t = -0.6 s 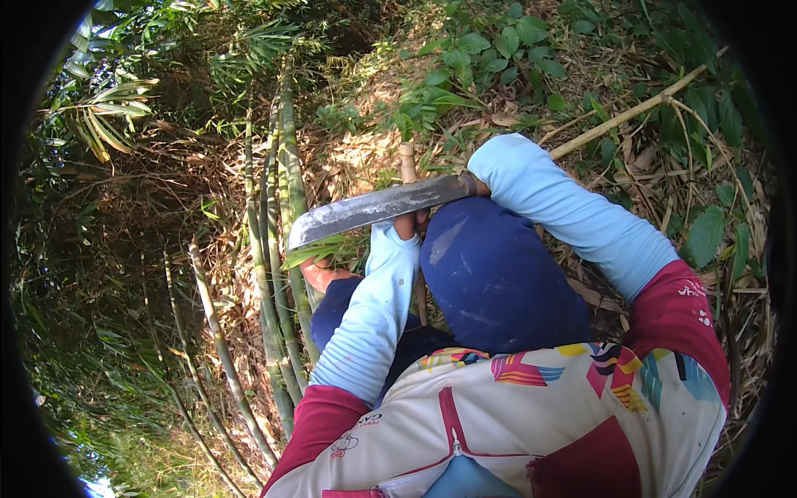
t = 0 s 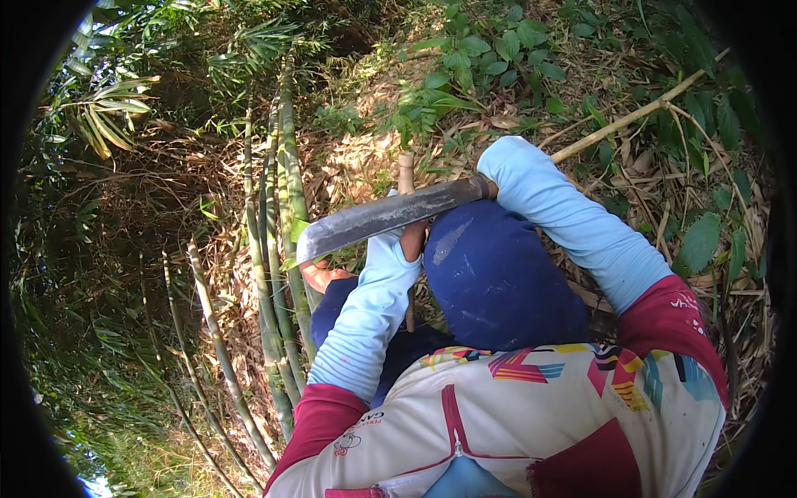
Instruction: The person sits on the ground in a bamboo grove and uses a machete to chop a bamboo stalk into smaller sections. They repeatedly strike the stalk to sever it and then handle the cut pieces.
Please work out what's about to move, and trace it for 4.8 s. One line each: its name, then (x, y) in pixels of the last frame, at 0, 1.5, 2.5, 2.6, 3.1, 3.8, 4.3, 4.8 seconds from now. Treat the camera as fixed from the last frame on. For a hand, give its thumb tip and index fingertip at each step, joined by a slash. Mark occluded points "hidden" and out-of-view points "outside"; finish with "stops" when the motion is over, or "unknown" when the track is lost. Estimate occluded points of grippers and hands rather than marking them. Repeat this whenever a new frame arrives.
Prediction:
machete with wooden handle: (411, 208) (401, 211) (393, 174) (396, 154) (407, 82) (300, 78) (285, 128) (281, 210)
short tan bamboo stick: (408, 251) (413, 247) (406, 254) (404, 250) (400, 262) (314, 292) (313, 327) (316, 322)
left hand: (428, 206)/(401, 179) (413, 193)/(417, 192) (382, 198)/(405, 204) (379, 192)/(406, 193) (387, 211)/(402, 205) (344, 252)/(333, 258) (349, 275)/(330, 290) (352, 257)/(340, 268)
right hand: (501, 195)/(495, 184) (484, 197)/(480, 185) (472, 190)/(472, 174) (467, 188)/(471, 172) (466, 149)/(463, 123) (357, 186)/(370, 155) (363, 244)/(369, 210) (369, 241)/(372, 202)

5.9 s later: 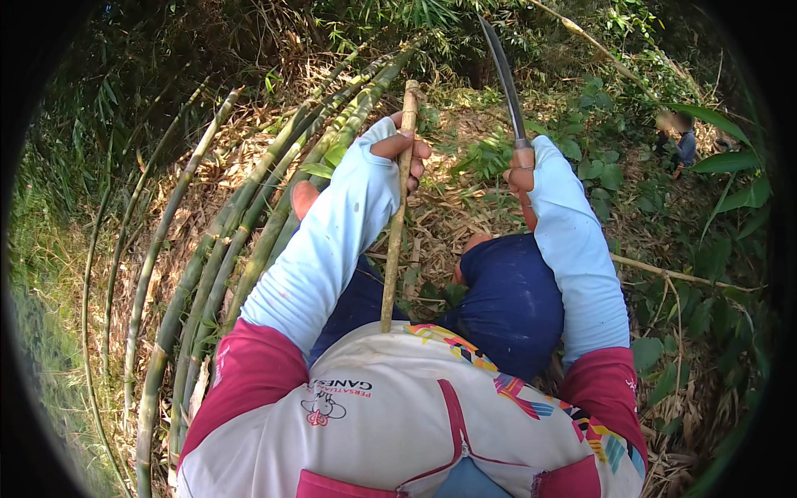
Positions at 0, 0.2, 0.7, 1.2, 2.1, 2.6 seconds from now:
machete with wooden handle: (516, 115) (518, 99) (473, 98) (386, 159) (345, 252) (348, 253)
short tan bamboo stick: (398, 208) (397, 206) (385, 202) (342, 206) (293, 266) (296, 274)
left hand: (411, 133)/(413, 115) (406, 133)/(408, 111) (396, 121)/(411, 126) (351, 201)/(353, 211) (298, 263)/(293, 268) (299, 268)/(301, 283)
right hand: (509, 175)/(520, 155) (507, 148)/(505, 135) (477, 181)/(488, 153) (442, 222)/(446, 191) (381, 286)/(390, 274) (384, 284)/(392, 275)

